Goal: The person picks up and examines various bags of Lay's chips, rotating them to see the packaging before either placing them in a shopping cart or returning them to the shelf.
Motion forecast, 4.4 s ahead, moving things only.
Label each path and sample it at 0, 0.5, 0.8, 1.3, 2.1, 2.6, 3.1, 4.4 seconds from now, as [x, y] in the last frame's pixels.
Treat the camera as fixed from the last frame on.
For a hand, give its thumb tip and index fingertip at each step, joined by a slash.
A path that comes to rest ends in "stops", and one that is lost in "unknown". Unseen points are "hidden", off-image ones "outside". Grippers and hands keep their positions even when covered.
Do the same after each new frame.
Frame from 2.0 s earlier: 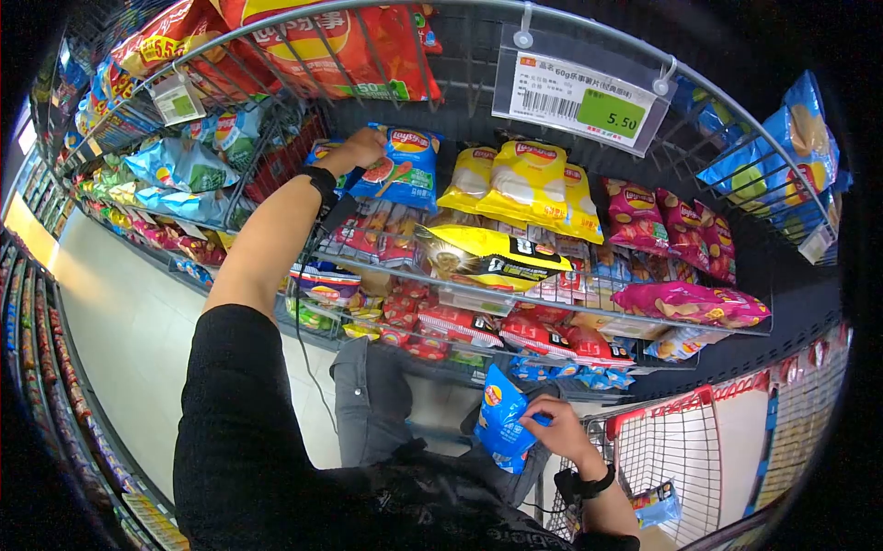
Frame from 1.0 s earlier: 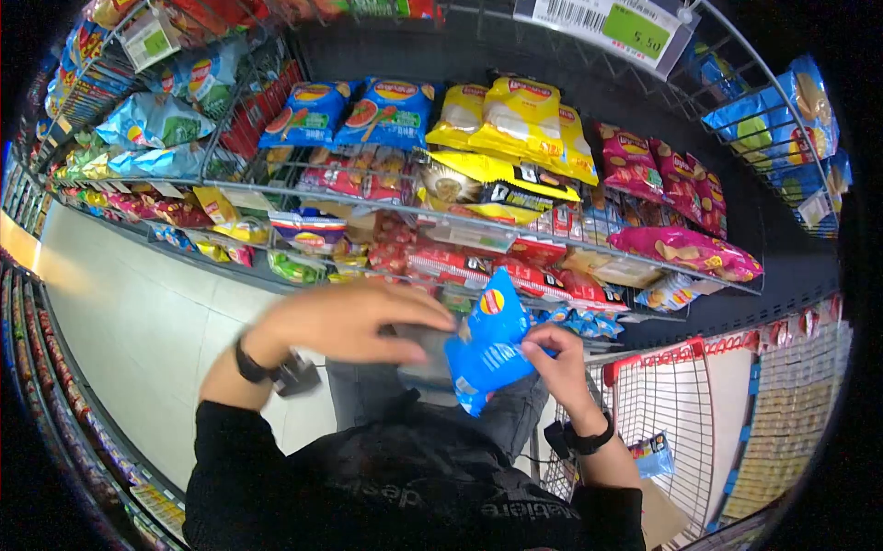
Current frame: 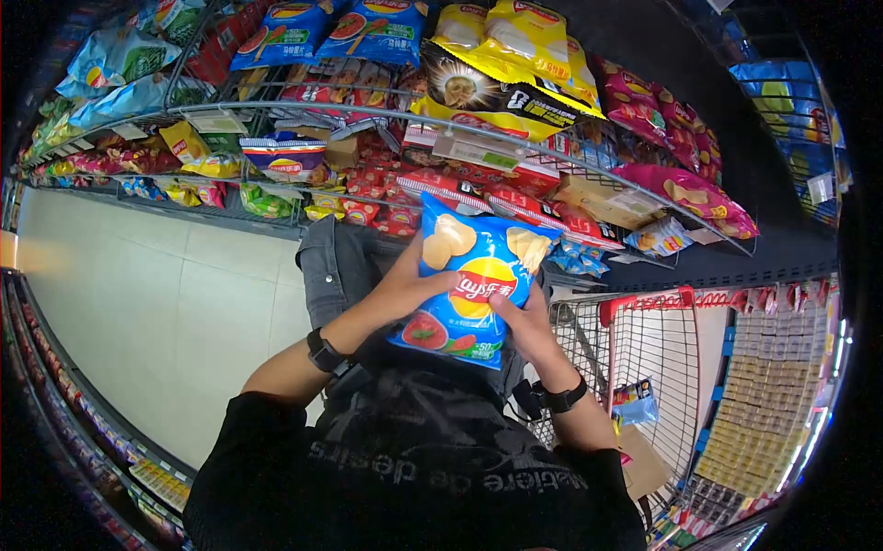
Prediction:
bright blue Lay's chip bag: [472, 285] [483, 273] [499, 259] [484, 283] [460, 279] [460, 249] [360, 245] [281, 48]
left hand: [457, 281]/[445, 231] [461, 289]/[448, 229] [462, 311]/[469, 255] [452, 322]/[455, 260] [450, 258]/[447, 242] [431, 299]/[422, 239] [325, 273]/[319, 208] [225, 56]/[224, 58]
right hand: [493, 297]/[501, 265] [499, 293]/[500, 265] [499, 286]/[513, 253] [537, 285]/[545, 247] [492, 281]/[485, 266] [463, 291]/[483, 244] [420, 256]/[457, 149] [417, 285]/[405, 246]

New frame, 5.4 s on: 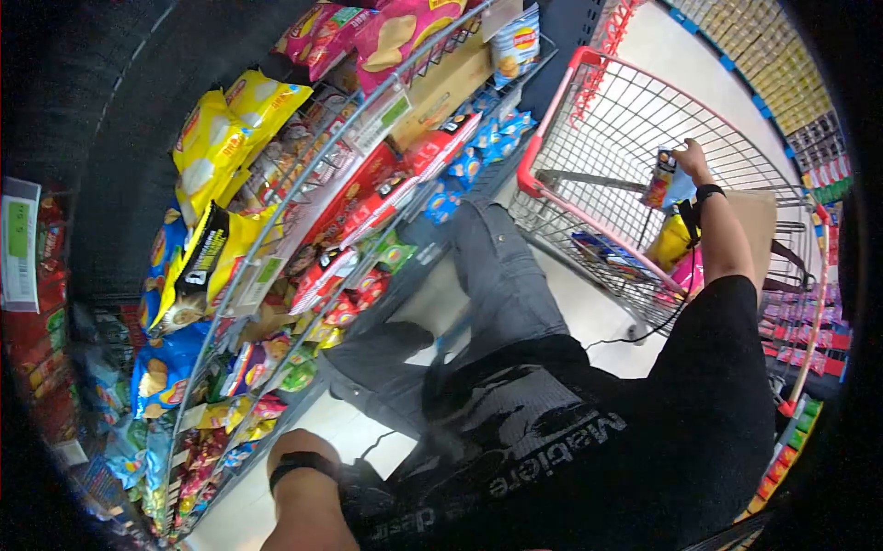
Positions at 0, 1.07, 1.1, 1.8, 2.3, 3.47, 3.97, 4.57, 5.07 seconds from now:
light blue and white striped Lay's chip bag: [669, 182] [646, 154] [642, 151] [441, 316] [445, 309] [459, 311] stops
right hand: [672, 151]/[684, 139] [690, 139]/[691, 140] [688, 131]/[691, 133] [539, 150]/[511, 152] [445, 241]/[436, 246] [416, 257]/[415, 268] unknown

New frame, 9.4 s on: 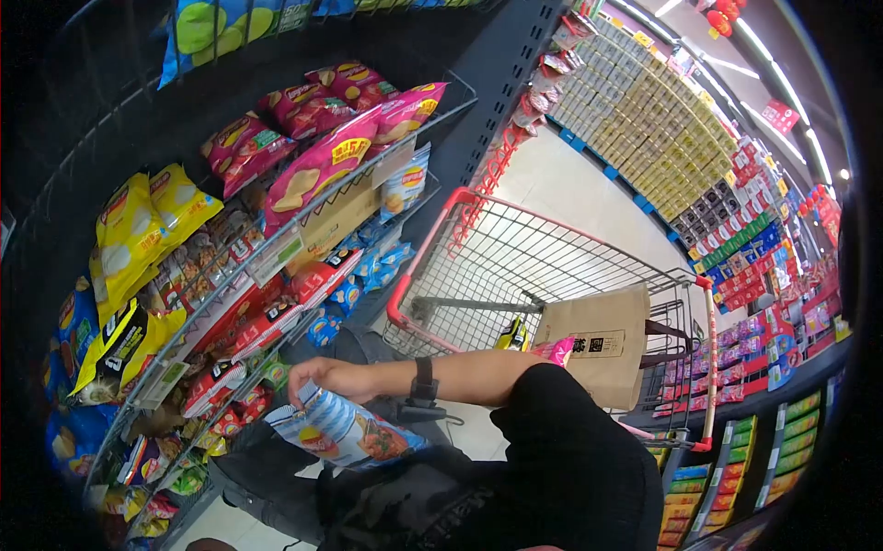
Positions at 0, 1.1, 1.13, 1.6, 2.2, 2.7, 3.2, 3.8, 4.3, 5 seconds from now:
light blue and white striped Lay's chip bag: [341, 430] [277, 417] [278, 416] [275, 400] [270, 399] [255, 396] [277, 428] [288, 417] [270, 415] [271, 395]
left hand: outside [264, 423]/[248, 407] [265, 422]/[248, 406] [273, 424]/[259, 403] [280, 434]/[250, 404] [275, 449]/[233, 416] [279, 458]/[266, 425] [296, 447]/[264, 418] [246, 420]/[241, 403] [244, 426]/[208, 409]
right hand: [303, 397]/[298, 398] [287, 384]/[280, 374] [289, 391]/[284, 379] [298, 409]/[296, 393] [288, 385]/[284, 385] [287, 394]/[274, 380] [293, 400]/[277, 374] [289, 391]/[279, 375] [289, 402]/[284, 403] [289, 404]/[283, 383]

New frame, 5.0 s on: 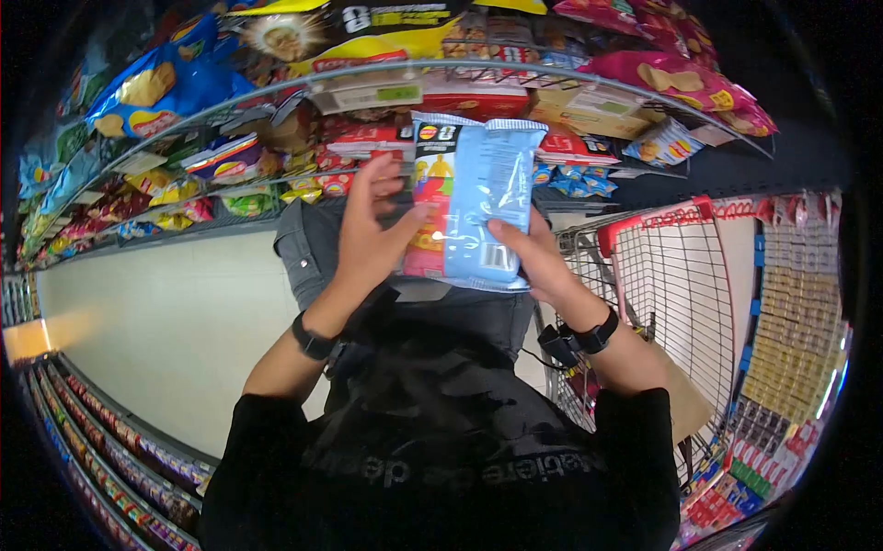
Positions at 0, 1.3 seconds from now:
light blue and white striped Lay's chip bag: [472, 201] [681, 152]
left hand: [416, 205]/[389, 158] [544, 218]/[563, 174]
right hand: [490, 225]/[488, 200] [702, 175]/[704, 149]

